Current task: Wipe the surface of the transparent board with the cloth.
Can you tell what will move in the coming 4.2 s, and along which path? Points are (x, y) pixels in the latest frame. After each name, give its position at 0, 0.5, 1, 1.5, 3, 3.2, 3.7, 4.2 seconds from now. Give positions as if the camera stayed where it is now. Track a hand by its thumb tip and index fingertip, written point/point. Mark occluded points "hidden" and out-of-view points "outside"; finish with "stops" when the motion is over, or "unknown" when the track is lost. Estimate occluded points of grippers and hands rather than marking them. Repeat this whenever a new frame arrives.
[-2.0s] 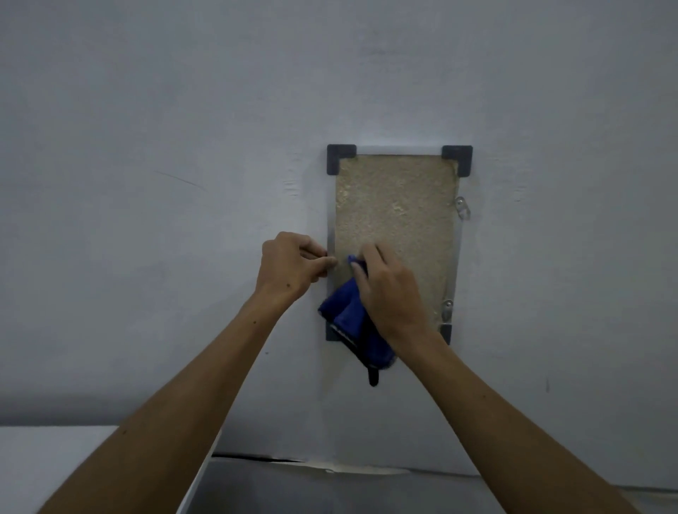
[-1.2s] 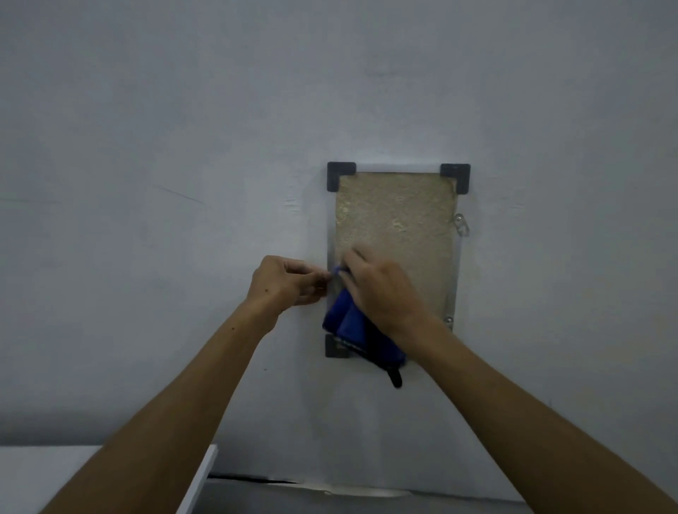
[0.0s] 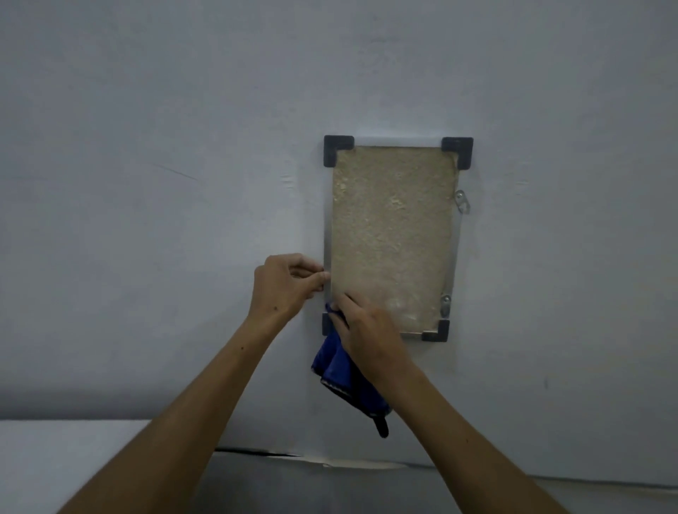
blue cloth with black trim: (344, 374) (347, 397) (416, 396) (350, 388) (465, 243) (469, 263) (458, 240) (478, 318)
left hand: (330, 273)/(323, 270) (328, 308)/(324, 303) (327, 307)/(322, 304) (329, 312)/(324, 308) (404, 186)/(397, 118) (410, 196)/(394, 126) (408, 195)/(395, 127) (409, 205)/(395, 128)
right hand: (332, 309)/(335, 310) (340, 331)/(337, 329) (422, 335)/(421, 341) (344, 320)/(343, 322) (457, 164)/(462, 169) (456, 185)/(461, 188) (457, 150)/(457, 152) (451, 247)/(458, 252)

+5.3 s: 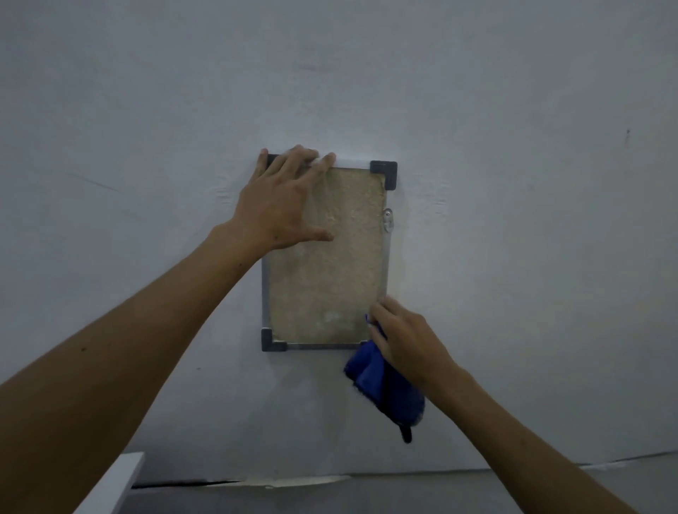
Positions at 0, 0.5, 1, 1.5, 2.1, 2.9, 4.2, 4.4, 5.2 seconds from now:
blue cloth with black trim: (383, 384) (398, 396) (387, 370) (385, 357) (381, 366) (373, 349) (367, 342) (377, 387) (361, 366)
left hand: (335, 234)/(327, 150) (331, 240)/(326, 151) (327, 243)/(323, 152) (326, 244)/(323, 152) (325, 244)/(323, 152) (311, 243)/(318, 153) (304, 239)/(311, 150) stops
right hand: (371, 322)/(374, 326) (368, 333)/(376, 338) (366, 311)/(373, 313) (365, 295)/(370, 299) (366, 310)/(369, 313) (360, 292)/(367, 296) (352, 286)/(359, 290) (344, 333)/(348, 335) (342, 309)/(347, 312)

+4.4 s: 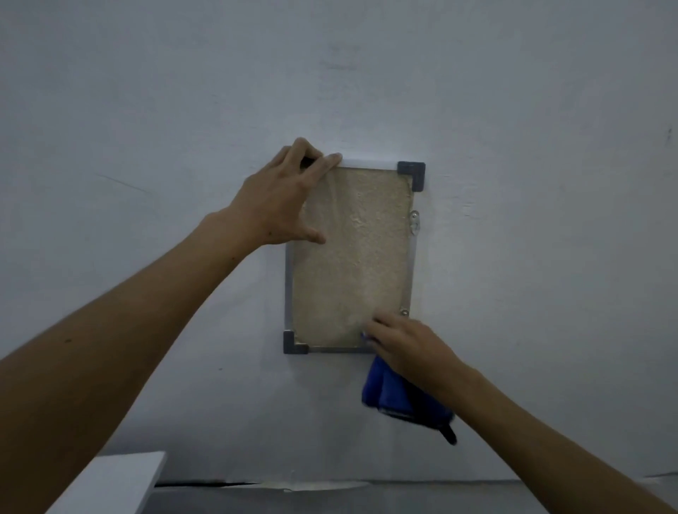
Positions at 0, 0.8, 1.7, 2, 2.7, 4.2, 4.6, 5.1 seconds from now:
blue cloth with black trim: (403, 394) (386, 372) (385, 383) (379, 354) (397, 394) (366, 353) (368, 365) (361, 350)
left hand: (326, 244)/(333, 153) (329, 244)/(333, 153) (330, 244)/(332, 154) (330, 244)/(333, 155) (330, 244)/(332, 154) (308, 274)/(298, 171) (301, 272)/(254, 203) (294, 299)/(283, 289)
right hand: (368, 337)/(372, 340) (367, 313)/(372, 316) (359, 326)/(364, 330) (366, 296)/(374, 300) (352, 336)/(358, 338) (350, 291)/(359, 295) (344, 303)/(351, 306) (347, 288)/(352, 291)

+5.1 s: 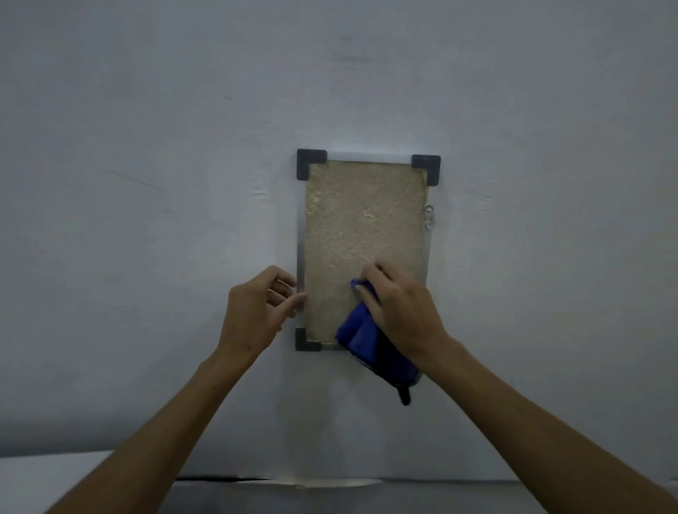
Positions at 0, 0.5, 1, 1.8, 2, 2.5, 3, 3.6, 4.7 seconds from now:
blue cloth with black trim: (374, 348) (362, 355) (359, 369) (348, 349) (363, 399) (346, 387) (320, 362) (337, 350) (395, 344)
left hand: (306, 296)/(294, 286) (306, 293)/(298, 291) (306, 292)/(295, 293) (305, 292)/(296, 295) (306, 291)/(295, 295) (304, 292)/(295, 296) (301, 283)/(295, 290) (309, 263)/(298, 267) (309, 265)/(297, 270)
right hand: (359, 285)/(365, 288) (350, 294)/(354, 298) (337, 310)/(341, 314) (335, 291)/(340, 295) (329, 348)/(326, 345) (321, 332)/(321, 327) (323, 297)/(330, 301) (351, 302)/(359, 306) (414, 302)/(420, 310)

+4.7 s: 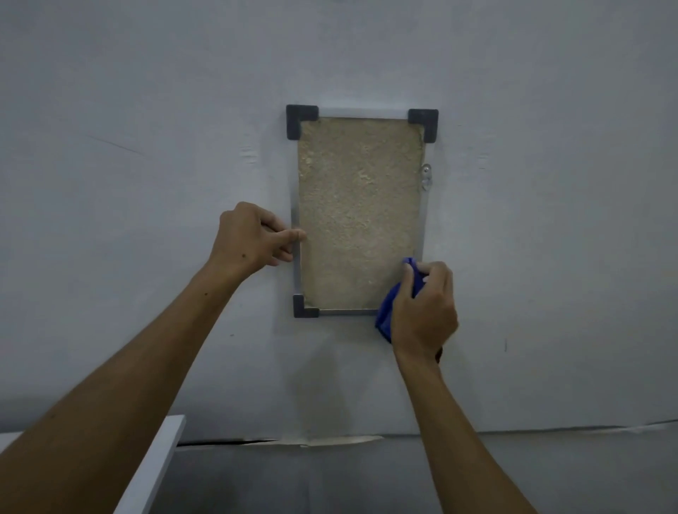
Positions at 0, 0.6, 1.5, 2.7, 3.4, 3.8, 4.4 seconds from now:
blue cloth with black trim: (394, 307) (395, 320) (302, 361) (336, 354) (407, 306) (397, 305) (392, 329)
right hand: (412, 265)/(418, 273) (412, 276)/(419, 286) (310, 291)/(316, 295) (348, 303)/(355, 306) (416, 241)/(426, 248) (402, 241)/(408, 247) (379, 268)/(380, 264)

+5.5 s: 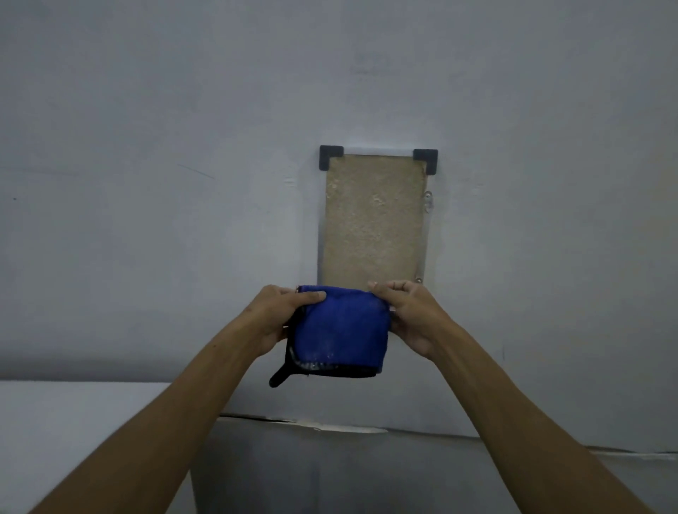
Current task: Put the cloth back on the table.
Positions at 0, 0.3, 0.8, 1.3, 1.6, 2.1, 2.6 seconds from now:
blue cloth with black trim: (338, 331) (334, 344) (294, 366) (195, 408) (176, 414) stops
left hand: (326, 293)/(320, 304) (321, 312)/(308, 319) (271, 344)/(267, 344) (163, 379)/(161, 384) (143, 392)/(140, 388) (153, 386)/(140, 382) (197, 388)/(186, 369)
right hand: (366, 284)/(368, 290) (357, 323)/(356, 316) (318, 345)/(323, 335) (229, 383)/(232, 381) (210, 387)/(209, 382) (201, 393)/(213, 373) (214, 395)/(216, 375)

